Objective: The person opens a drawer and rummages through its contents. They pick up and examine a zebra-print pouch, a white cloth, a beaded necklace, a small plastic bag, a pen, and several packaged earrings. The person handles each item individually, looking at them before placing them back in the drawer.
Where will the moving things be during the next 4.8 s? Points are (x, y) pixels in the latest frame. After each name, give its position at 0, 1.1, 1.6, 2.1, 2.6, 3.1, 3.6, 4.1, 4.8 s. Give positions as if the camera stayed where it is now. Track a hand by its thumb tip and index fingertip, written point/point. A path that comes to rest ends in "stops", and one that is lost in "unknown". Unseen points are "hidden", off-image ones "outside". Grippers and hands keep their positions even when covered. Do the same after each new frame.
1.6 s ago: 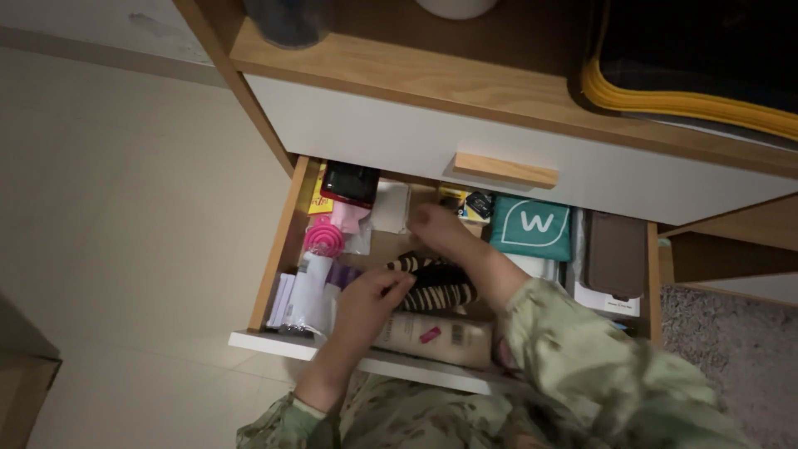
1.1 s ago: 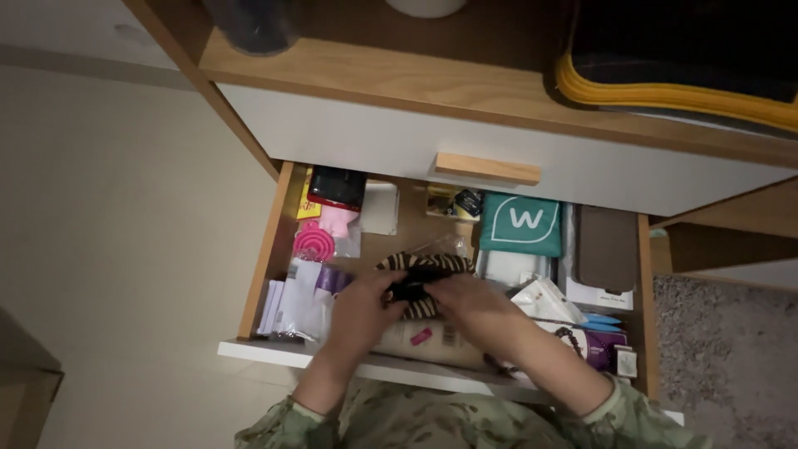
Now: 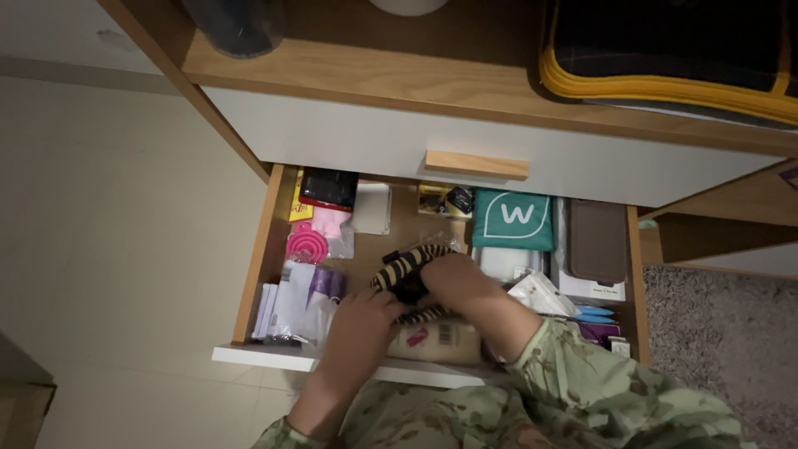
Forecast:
zebra-print pouch: (413, 282) (419, 293) (423, 293) (433, 290) (408, 293) (412, 282) stops
plastic jewelry packet with gold card: hidden hidden hidden (427, 318) (467, 318) (488, 304) (513, 315) (522, 319) (531, 281)
left hand: (396, 324)/(404, 316) (389, 311)/(404, 267) (404, 290)/(404, 285) (397, 291)/(398, 292) (407, 285)/(405, 269) (470, 324)/(466, 327) (495, 337)/(500, 338) (501, 343)/(491, 347) (488, 306)/(490, 287)
right hand: (424, 308)/(439, 297) (440, 296)/(429, 294) (428, 307)/(423, 301) (461, 320)/(456, 317) (497, 330)/(497, 319) (512, 322)/(518, 320) (520, 342)/(505, 336) (544, 351)/(519, 341) (545, 305)/(536, 303)

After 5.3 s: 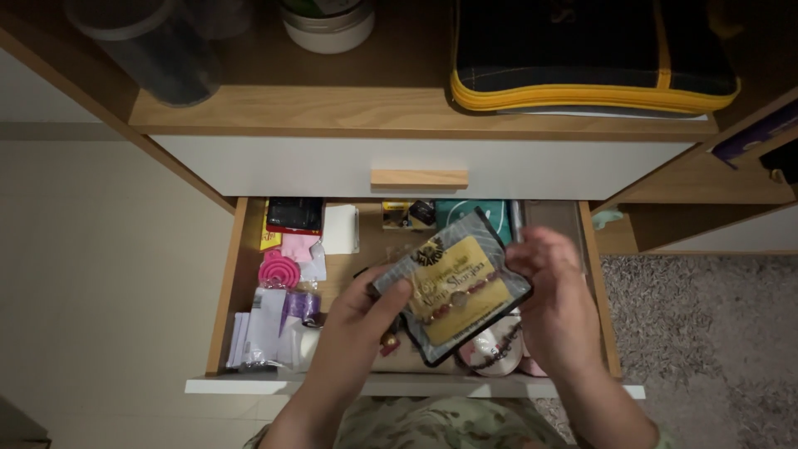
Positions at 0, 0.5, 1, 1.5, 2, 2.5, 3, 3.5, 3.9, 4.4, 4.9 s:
zebra-print pouch: (371, 288) (371, 288) (371, 288) (371, 288) (371, 288) (371, 288) (371, 288) (371, 288) (371, 288) (390, 300) (389, 299)
plastic jewelry packet with gold card: (451, 286) (458, 283) (473, 268) (475, 283) (466, 329) (469, 321) (475, 273) (442, 293) (313, 305) (285, 303) (354, 380)
small brown trinket with gold bead: (389, 340) (390, 340) (399, 348) (379, 322) (375, 317) (373, 312) (370, 308) hidden hidden hidden hidden
left hand: (405, 281)/(414, 277) (412, 287)/(418, 280) (429, 305)/(402, 330) (422, 316)/(395, 342) (407, 329)/(404, 359) (395, 329)/(393, 355) (356, 321)/(361, 253) (371, 282)/(412, 275) (292, 328)/(305, 301) (270, 310)/(271, 288) (339, 371)/(365, 351)
right hand: (550, 258)/(521, 240) (499, 285)/(494, 275) (517, 294)/(508, 262) (503, 311)/(500, 277) (479, 384)/(506, 373) (506, 337)/(515, 333) (523, 263)/(530, 247) (487, 277)/(490, 252) (442, 293)/(432, 276) (438, 320)/(421, 309) (416, 307)/(406, 301)

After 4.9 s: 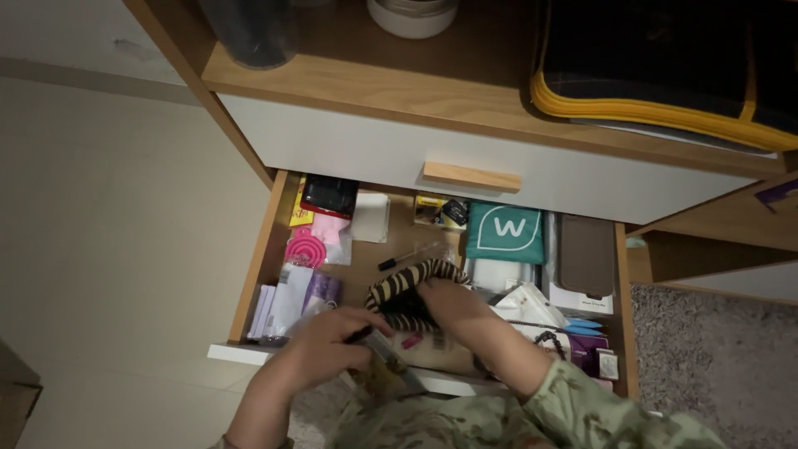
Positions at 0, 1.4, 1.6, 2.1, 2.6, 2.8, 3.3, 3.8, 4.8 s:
zebra-print pouch: (409, 293) (410, 290) (415, 288) (425, 286) (428, 283) (428, 281) (429, 279) (419, 281) (424, 284)
plastic jewelry packet with gold card: (379, 368) (366, 383) (367, 381) (368, 381) (368, 385) (368, 387) (377, 384) (378, 383) (372, 386)
black beaded necklace with green tassel: hidden (418, 284) (433, 266) (481, 239) (522, 234) (516, 241) (478, 272) (485, 273) hidden
clear packet with pink item: hidden hidden hidden hidden (425, 285) (425, 285) hidden hidden (448, 270)
left hand: (367, 357)/(391, 341) (365, 350)/(391, 305) (365, 350)/(390, 305) (364, 349)/(388, 303) (364, 350)/(389, 303) (369, 353)/(396, 311) (379, 353)/(405, 311) (381, 354)/(409, 316) (374, 352)/(394, 304)
right hand: (433, 306)/(423, 298) (422, 292)/(409, 276) (434, 267)/(425, 255) (511, 212)/(492, 216) (568, 202)/(548, 206) (572, 208)/(543, 211) (475, 271)/(471, 276) (453, 296)/(448, 303) (451, 270)/(444, 277)

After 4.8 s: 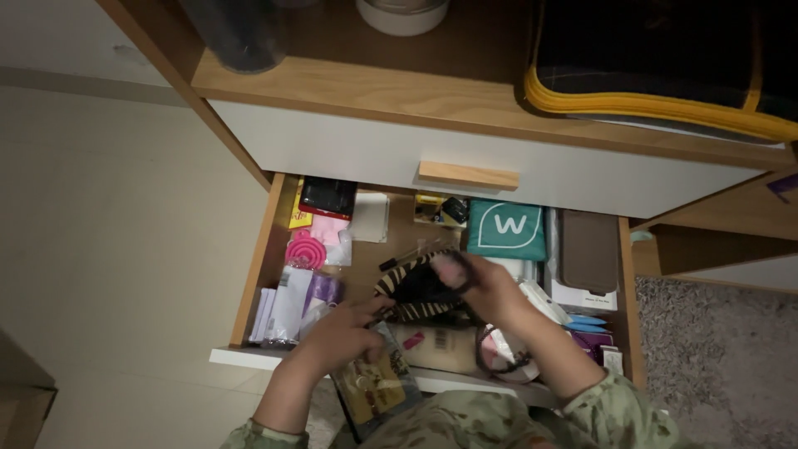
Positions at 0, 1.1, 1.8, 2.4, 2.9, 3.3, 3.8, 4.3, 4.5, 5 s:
plastic jewelry packet with gold card: (374, 388) (352, 316) (336, 271) (381, 294) (307, 267) (310, 268) (318, 270) stops
clear packet with pink item: (449, 269) (467, 249) (469, 250) (365, 314) (283, 293) (288, 296) (295, 297) stops
dark beaded bracelet: (464, 273) (472, 261) (480, 272) (421, 334) (463, 348) stops
left hand: (375, 354)/(396, 305) (328, 289)/(340, 270) (310, 269)/(322, 254) (348, 287)/(372, 300) (249, 272)/(281, 269) (254, 276)/(283, 277) (266, 278)/(291, 276) stops
right hand: (453, 269)/(445, 276) (462, 258)/(454, 246) (467, 281)/(460, 279) (426, 344)/(407, 334) (474, 350)/(456, 344) (466, 335)/(437, 323) (446, 293)/(426, 280) (437, 294)/(427, 292) (443, 297)/(430, 293) (455, 308)/(433, 295)

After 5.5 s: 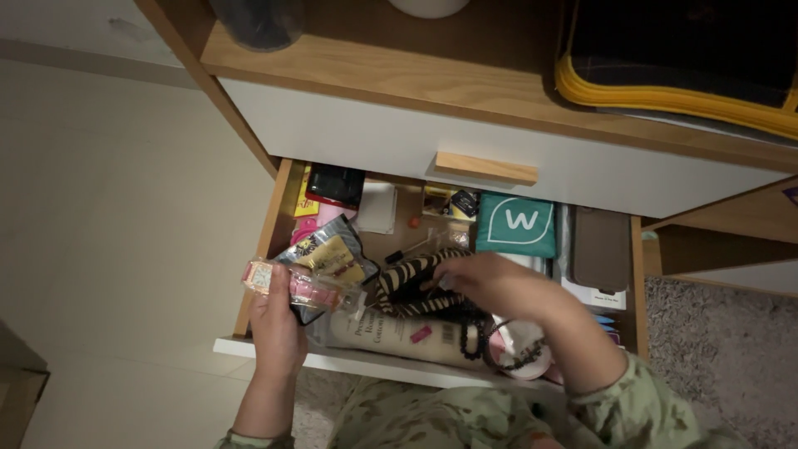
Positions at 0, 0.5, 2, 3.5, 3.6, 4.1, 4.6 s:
small blue and white sachet: (445, 283) (457, 252) (472, 267) (489, 239) (497, 230) outside outside
right hand: (457, 282)/(436, 283) (463, 256)/(451, 256) (479, 262)/(449, 262) (510, 234)/(466, 212) (521, 227)/(476, 204) outside outside

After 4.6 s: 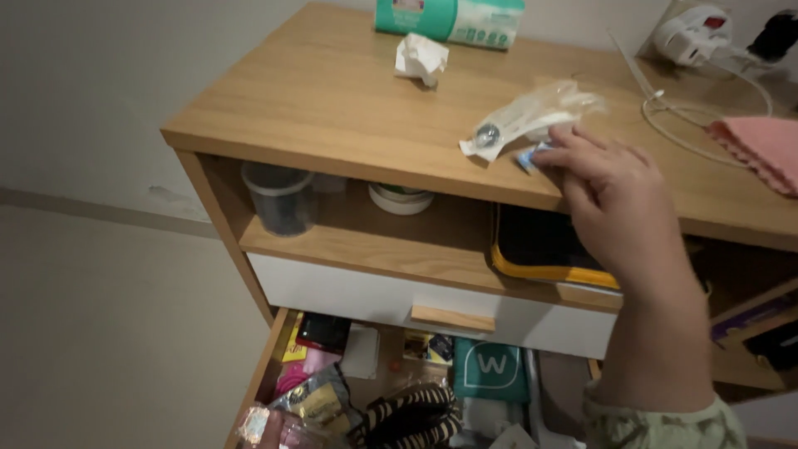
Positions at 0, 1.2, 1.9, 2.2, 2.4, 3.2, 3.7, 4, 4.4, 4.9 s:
zebra-print pouch: (407, 418) (417, 427) (424, 431) (404, 429) stops
green and brown beaded bracelets: hidden hidden hidden (395, 436) (411, 417) (454, 387) (497, 403) stops
left hand: (292, 421)/(282, 412) (270, 416)/(285, 411) (270, 413)/(284, 403) (270, 414)/(284, 404) (271, 415)/(282, 402) (272, 413)/(286, 404) (273, 412)/(289, 403) (274, 410)/(288, 402) stops
right hand: (553, 167)/(535, 160) (435, 444)/(429, 440) outside/(408, 422) (428, 439)/(389, 422) (417, 413)/(398, 399) (469, 377)/(451, 367) (493, 357)/(488, 359) (488, 354)/(499, 358) (499, 341)/(499, 361) (502, 347)/(494, 362)

